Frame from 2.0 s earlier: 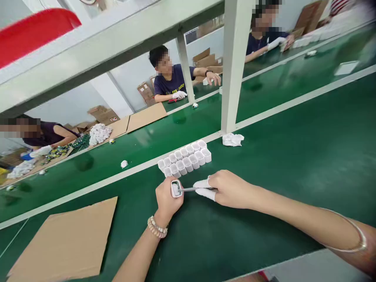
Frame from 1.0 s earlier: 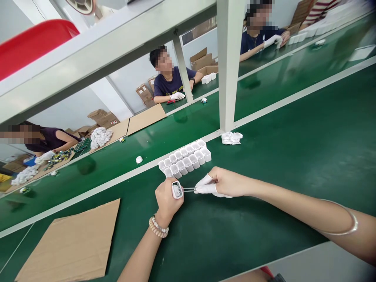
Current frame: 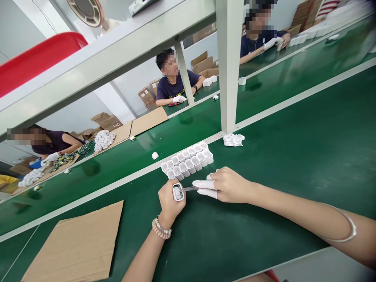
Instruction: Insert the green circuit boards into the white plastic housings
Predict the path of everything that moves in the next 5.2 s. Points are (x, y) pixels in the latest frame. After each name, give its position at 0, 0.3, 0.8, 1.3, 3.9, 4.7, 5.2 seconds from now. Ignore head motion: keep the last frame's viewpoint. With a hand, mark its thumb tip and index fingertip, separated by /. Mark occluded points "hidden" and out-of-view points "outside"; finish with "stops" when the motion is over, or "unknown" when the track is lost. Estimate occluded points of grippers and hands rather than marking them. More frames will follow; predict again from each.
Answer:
metal tweezers: (192, 189) (192, 187) (192, 188) (192, 188) hidden (89, 251) (89, 251)
white plastic housing: (179, 192) (179, 193) (182, 195) (181, 195) (185, 188) (178, 190) (191, 193)
green circuit board with white insert: (155, 156) (155, 156) (155, 156) (155, 156) hidden hidden (203, 191)
left hand: (181, 189)/(180, 187) (182, 189)/(182, 189) (183, 190)/(184, 190) (183, 190)/(183, 189) (184, 189)/(186, 186) (184, 187)/(183, 187) (195, 196)/(190, 178)
right hand: (201, 190)/(198, 186) (201, 190)/(198, 186) (203, 189)/(212, 192) (199, 191)/(209, 197) unknown

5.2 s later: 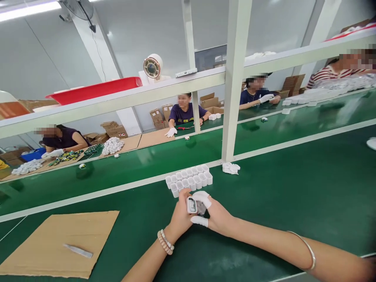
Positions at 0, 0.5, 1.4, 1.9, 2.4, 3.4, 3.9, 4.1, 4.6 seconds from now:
white plastic housing: (192, 205) (180, 152) (245, 142) stops
green circuit board with white insert: (201, 208) (201, 208) (198, 207) (200, 190) (198, 197) (198, 199) (197, 201) (199, 202) (200, 205)
white plastic housing: (169, 181) (169, 181) (164, 182) (191, 198) (190, 197) (192, 200) (192, 201) (195, 202) (200, 207)
left hand: (194, 210)/(191, 192) (169, 189)/(169, 177) (167, 185)/(166, 181) (191, 203)/(189, 191) (190, 204)/(191, 190) (194, 206)/(195, 193) (195, 207)/(195, 194) (197, 209)/(197, 195) (200, 215)/(200, 200)
right hand: (192, 218)/(187, 201) (180, 157)/(177, 151) (205, 215)/(192, 203) (203, 197)/(197, 184) (203, 204)/(194, 189) (203, 203)/(195, 193) (202, 207)/(196, 197) (201, 211)/(193, 193) (200, 213)/(191, 183)

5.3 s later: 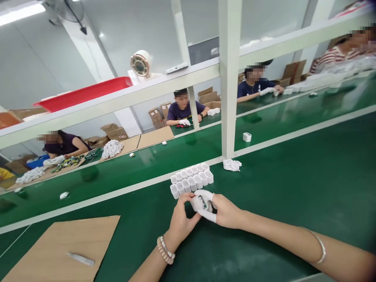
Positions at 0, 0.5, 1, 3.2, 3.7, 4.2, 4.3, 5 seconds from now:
metal tweezers: (82, 259) (82, 259) (82, 259) (90, 231) (92, 224) (111, 204) (118, 196) (76, 182)
white plastic housing: (198, 204) (208, 176) hidden hidden hidden hidden hidden hidden
brown cardboard sheet: hidden hidden outside outside outside (33, 272) (39, 262) (63, 274)
left hand: (199, 210)/(191, 199) (189, 201)/(189, 195) (190, 202)/(190, 195) unknown
right hand: (200, 208)/(196, 197) (208, 172)/(211, 178) unknown

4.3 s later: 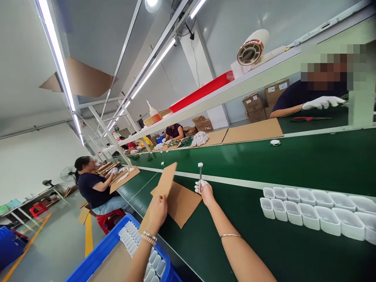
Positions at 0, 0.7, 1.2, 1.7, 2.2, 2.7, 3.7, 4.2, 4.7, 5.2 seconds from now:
metal tweezers: (200, 179) (181, 158) (173, 200) stops
brown cardboard sheet: (161, 192) (171, 206) (175, 201) (171, 207) (168, 202) (175, 192) stops
white plastic housing: (267, 208) (267, 208) (267, 208) (267, 208) (267, 208) (264, 208) (254, 201) (266, 213) (282, 237) (283, 239)
green circuit board with white insert: (200, 164) (200, 164) (200, 164) (200, 164) (200, 164) (200, 164) (241, 171) (278, 213) (307, 245) (307, 243)
left hand: (165, 202)/(167, 199) (173, 209)/(176, 217) (174, 207)/(174, 210) (173, 206)/(174, 214) (191, 205)/(189, 215) (266, 220)/(258, 195) (255, 210)/(251, 196) (264, 222)/(264, 207) (279, 244)/(289, 228) (280, 245)/(290, 230)
right hand: (198, 178)/(196, 179) (180, 164)/(181, 166) (178, 201)/(178, 199) (176, 174)/(176, 171) outside outside (243, 172)/(243, 170) (288, 222)/(281, 203) (318, 266)/(297, 237) (320, 266)/(307, 238)

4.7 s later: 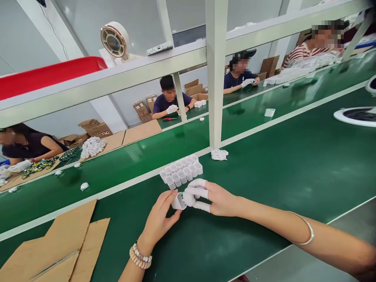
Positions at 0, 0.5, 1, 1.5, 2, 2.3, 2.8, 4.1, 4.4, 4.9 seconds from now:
white plastic housing: (178, 201) (179, 201) (180, 203) (180, 201) (182, 203) (183, 204) (186, 203) (188, 199) (190, 201) (188, 182)
green circuit board with white insert: (189, 198) (188, 201) (188, 203) (185, 199) (186, 198) (186, 201) (182, 203) (185, 207) (188, 207) hidden
left hand: (178, 208)/(179, 192) (178, 209)/(180, 193) (181, 211)/(184, 195) (182, 209)/(181, 194) (185, 211)/(182, 196) (185, 211)/(182, 196) (185, 212)/(182, 198) (186, 213)/(183, 197) (188, 216)/(179, 194) (166, 194)/(164, 185)
right hand: (194, 205)/(184, 195) (195, 204)/(187, 192) (193, 206)/(185, 198) (194, 215)/(182, 195) (194, 218)/(180, 196) (194, 221)/(179, 200) (192, 221)/(177, 200) (196, 217)/(186, 193) (194, 216)/(186, 191) (194, 189)/(191, 180)

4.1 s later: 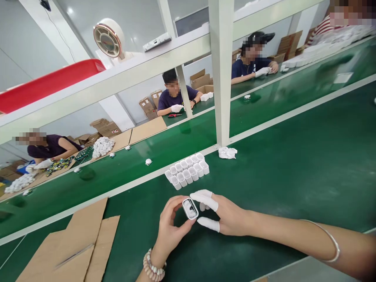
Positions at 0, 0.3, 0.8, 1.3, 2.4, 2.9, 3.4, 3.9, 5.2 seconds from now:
white plastic housing: (190, 208) (192, 210) (190, 188) (182, 148) (200, 143) stops
white plastic housing: (169, 175) (169, 175) (169, 175) (164, 184) (183, 207) (186, 210) (186, 210) (187, 211) (190, 212)
green circuit board with white insert: (148, 161) (148, 161) (148, 161) (148, 161) (194, 204) (194, 207) (194, 209) (193, 209) (197, 207)
white plastic housing: (176, 183) (176, 183) (176, 183) (175, 188) stops
left hand: (191, 218)/(187, 202) (192, 221)/(183, 197) (171, 197)/(169, 187) (165, 189)/(167, 191) (183, 214)/(183, 198) (185, 216)/(187, 199) (186, 217)/(190, 201) (188, 217)/(191, 202) (193, 218)/(191, 203)
right hand: (201, 222)/(189, 198) (199, 221)/(190, 195) (199, 193)/(196, 183) (176, 151)/(177, 147) (199, 212)/(190, 193) (202, 217)/(190, 198) (200, 216)/(189, 199) (199, 214)/(188, 198) (196, 226)/(190, 198)

